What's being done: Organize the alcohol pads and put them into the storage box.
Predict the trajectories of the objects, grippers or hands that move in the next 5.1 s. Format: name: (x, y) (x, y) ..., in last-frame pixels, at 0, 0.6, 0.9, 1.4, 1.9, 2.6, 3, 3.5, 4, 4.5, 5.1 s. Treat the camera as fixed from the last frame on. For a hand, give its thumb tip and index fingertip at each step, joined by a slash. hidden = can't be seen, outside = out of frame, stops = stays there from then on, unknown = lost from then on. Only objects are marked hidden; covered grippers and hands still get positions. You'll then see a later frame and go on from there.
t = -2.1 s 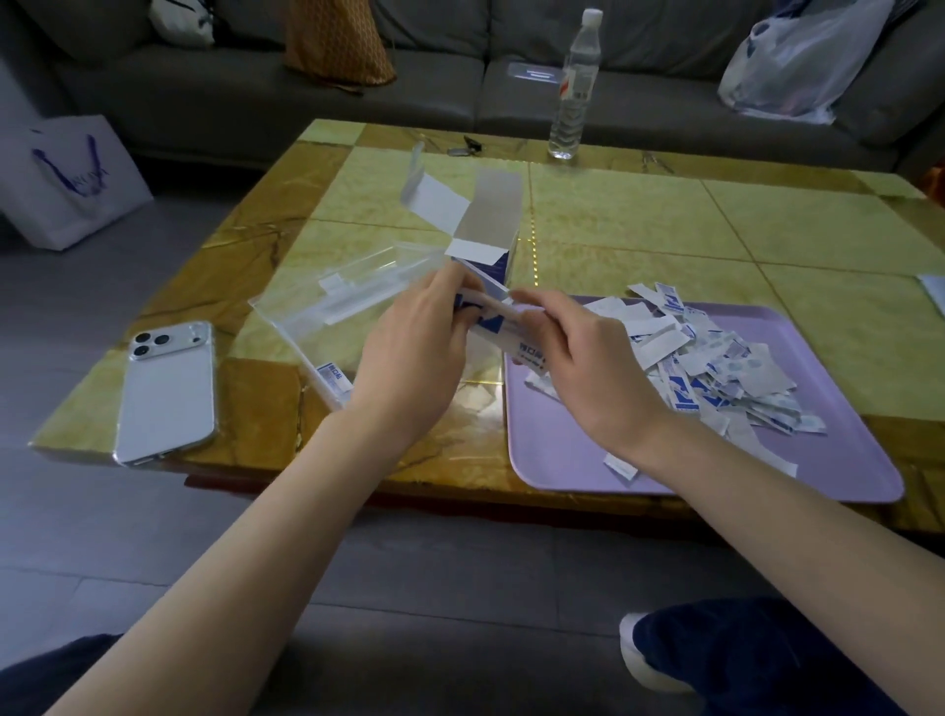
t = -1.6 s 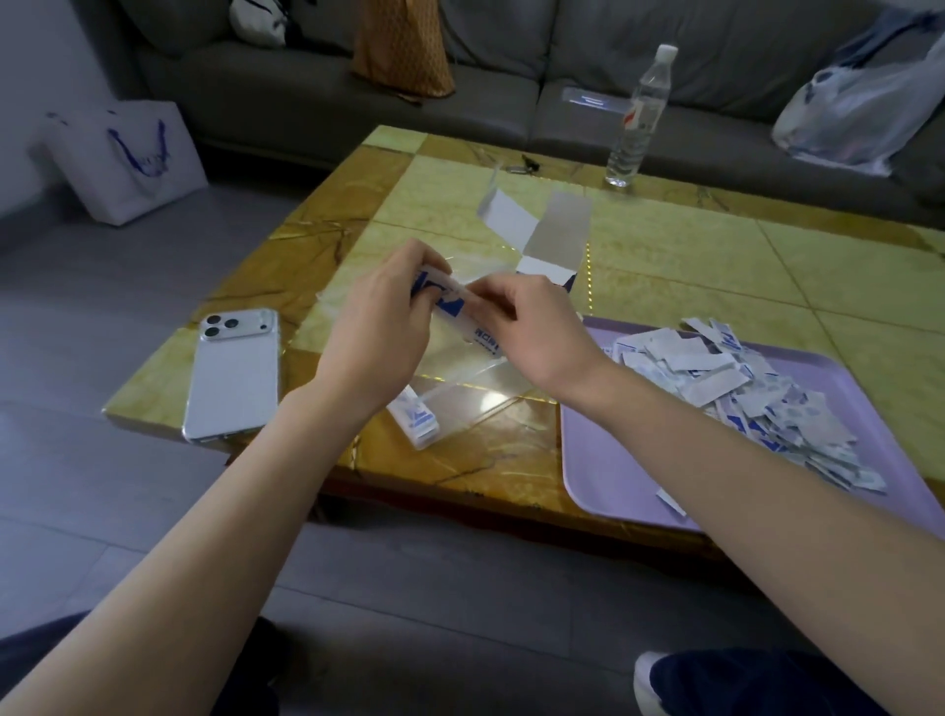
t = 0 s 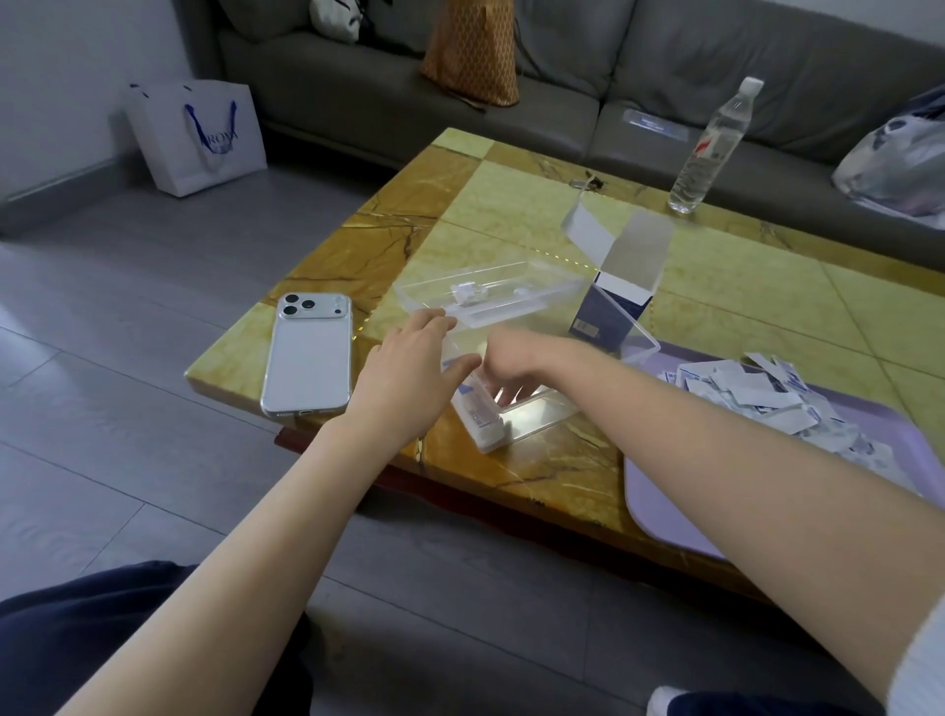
stack of pale white alcohol pads: hidden hidden hidden (736, 430) (757, 395) (675, 439) (666, 462) (669, 471) (674, 468) (682, 465) (672, 464)
left hand: (478, 349)/(457, 306) (530, 337)/(530, 290) (636, 431)/(647, 404) (646, 462)/(642, 441) (663, 446)/(659, 433) (665, 442)/(688, 435) (640, 454)/(664, 451) (643, 450)/(642, 438) (634, 494)/(642, 479) (659, 473)/(653, 455) (653, 463)/(650, 442)
right hand: (487, 369)/(484, 384) (583, 315)/(575, 297) (683, 434)/(698, 390) (717, 432)/(734, 439) (754, 384)/(744, 404) (683, 445)/(683, 392) (690, 468)/(677, 471) (691, 485)/(678, 443) (694, 479)/(674, 453) (693, 473)/(677, 453) (685, 479)/(668, 441)

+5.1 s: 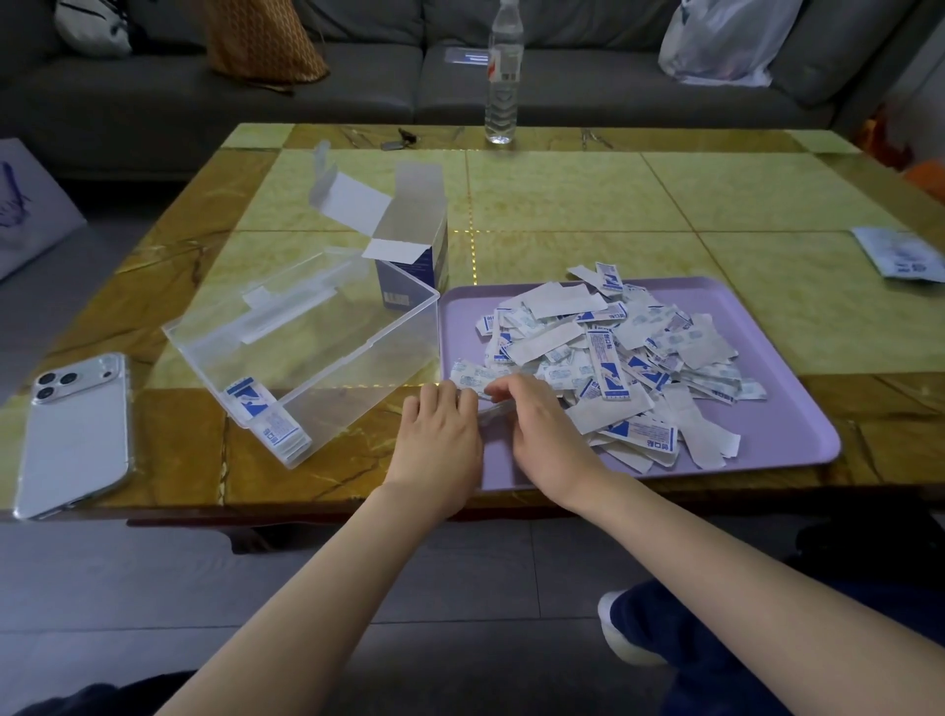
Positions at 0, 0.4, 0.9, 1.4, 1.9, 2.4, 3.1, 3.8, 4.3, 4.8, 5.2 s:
stack of pale white alcohol pads: (495, 409) (496, 397) (464, 353) (307, 299) (318, 345) (312, 394) (314, 400) (305, 406) (316, 402) (311, 406) (303, 405)
left hand: (473, 415)/(469, 395) (455, 413)/(469, 390) (422, 323)/(419, 335) (266, 282)/(275, 295) (213, 367)/(213, 337) (220, 370)/(211, 335) (219, 370)/(208, 333) stops
right hand: (512, 419)/(487, 387) (522, 398)/(502, 382) (485, 364)/(475, 359) (330, 297)/(328, 297) (329, 341)/(342, 342) (320, 387)/(325, 374) (305, 382)/(314, 394) (298, 398)/(310, 398) (308, 390)/(322, 392) (286, 392)/(306, 393) (283, 345)/(297, 346)

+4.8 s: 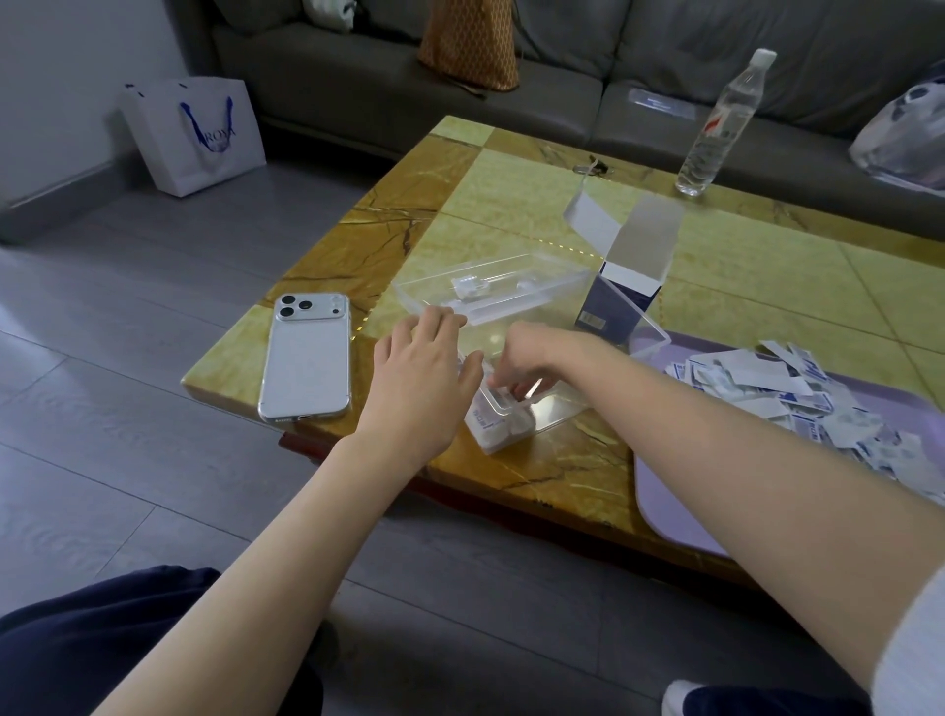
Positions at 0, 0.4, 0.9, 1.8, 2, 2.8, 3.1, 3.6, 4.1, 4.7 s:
bundle of blue-printed alcohol pads: hidden hidden hidden (695, 430) (701, 435) (695, 415) (704, 420) (675, 413) stops
left hand: (478, 344)/(464, 308) (479, 343)/(465, 302) (613, 401)/(653, 358) (657, 462)/(654, 440) (679, 448)/(668, 403) (671, 417)/(668, 419) (708, 411)/(696, 434) (653, 409)/(659, 417) stops
right hand: (487, 378)/(504, 385) (508, 335)/(511, 339) (696, 398)/(700, 385) (739, 418)/(734, 422) (749, 414)/(758, 432) (729, 409)/(720, 407) (711, 428)/(702, 390) (701, 451)/(722, 419) (714, 415)/(730, 414) (763, 404)/(740, 405)

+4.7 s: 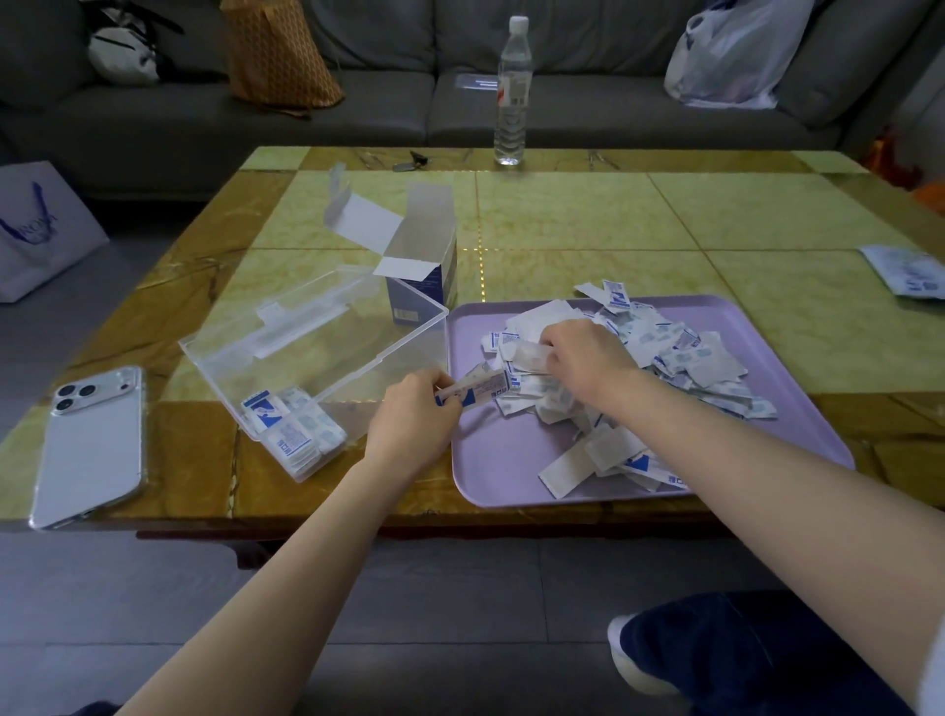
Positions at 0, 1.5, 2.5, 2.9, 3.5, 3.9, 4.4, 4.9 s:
bundle of blue-printed alcohol pads: (472, 387) (486, 359) (515, 374) (515, 377) (502, 385) (506, 391) (506, 415) (515, 413)
left hand: (451, 392)/(459, 393) (473, 358)/(479, 354) (480, 335)/(501, 366) (487, 378)/(494, 367) (493, 407)/(495, 381) (491, 407)/(494, 389) (487, 421)/(479, 389) (498, 413)/(484, 403)
right hand: (565, 348)/(552, 354) (520, 323)/(522, 307) (545, 326)/(550, 308) (527, 370)/(515, 359) (529, 391)/(508, 363) (516, 361)/(519, 384) (519, 433)/(508, 416) (532, 423)/(504, 379)

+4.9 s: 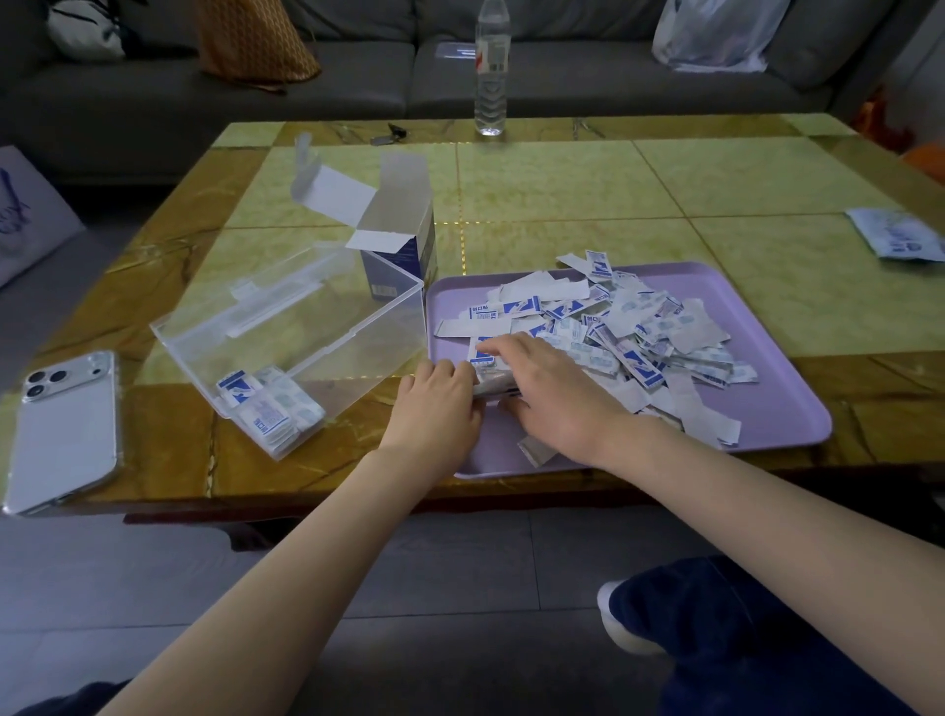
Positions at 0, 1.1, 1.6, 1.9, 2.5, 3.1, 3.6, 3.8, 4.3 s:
bundle of blue-printed alcohol pads: (495, 385) (490, 391) (485, 394) (481, 397) (482, 399) (485, 397) (470, 373) (440, 363) (329, 298)
left hand: (477, 386)/(464, 376) (468, 395)/(465, 355) (459, 388)/(458, 381) (459, 402)/(450, 386) (455, 396)/(457, 391) (461, 396)/(456, 390) (442, 363)/(445, 366) (409, 342)/(409, 351) (312, 280)/(311, 291)
right hand: (511, 395)/(482, 351) (528, 405)/(492, 366) (509, 398)/(478, 377) (515, 416)/(478, 367) (523, 408)/(489, 368) (526, 397)/(490, 385) (498, 378)/(476, 371) (461, 367)/(450, 367) (347, 289)/(360, 307)

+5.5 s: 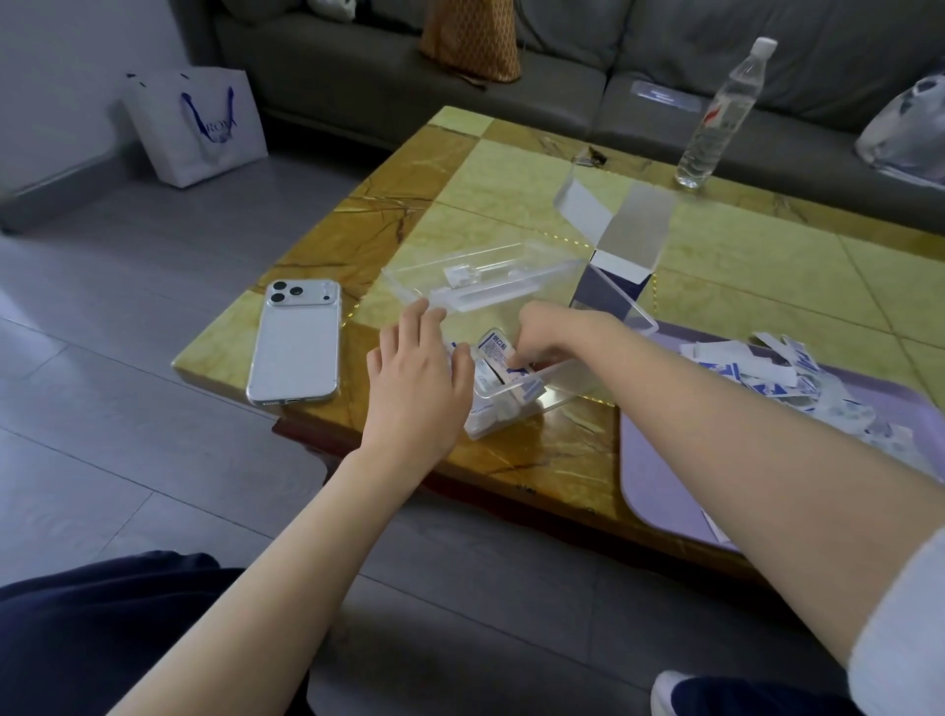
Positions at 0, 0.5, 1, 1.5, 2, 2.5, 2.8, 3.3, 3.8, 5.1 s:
bundle of blue-printed alcohol pads: (506, 366) (506, 370) (508, 372) (525, 378) stops
loose bunch of white alcohol pads: hidden hidden hidden hidden (753, 440) (785, 425) (779, 387) (718, 393) (745, 403) (722, 385)
left hand: (460, 338)/(443, 304) (460, 336)/(441, 302) (460, 336)/(441, 302) (498, 330)/(509, 290) (663, 444)/(672, 414) (664, 444)/(660, 429) (680, 430)/(671, 416) (718, 381)/(744, 411) (722, 419)/(730, 398) (702, 393)/(687, 392)
right hand: (508, 368)/(532, 360) (508, 358)/(524, 358) (517, 348)/(526, 359) (582, 312)/(581, 298) (714, 473)/(778, 419) (782, 426)/(796, 452) (805, 391)/(808, 423) (727, 425)/(715, 395) (776, 433)/(790, 368) (719, 402)/(739, 368)

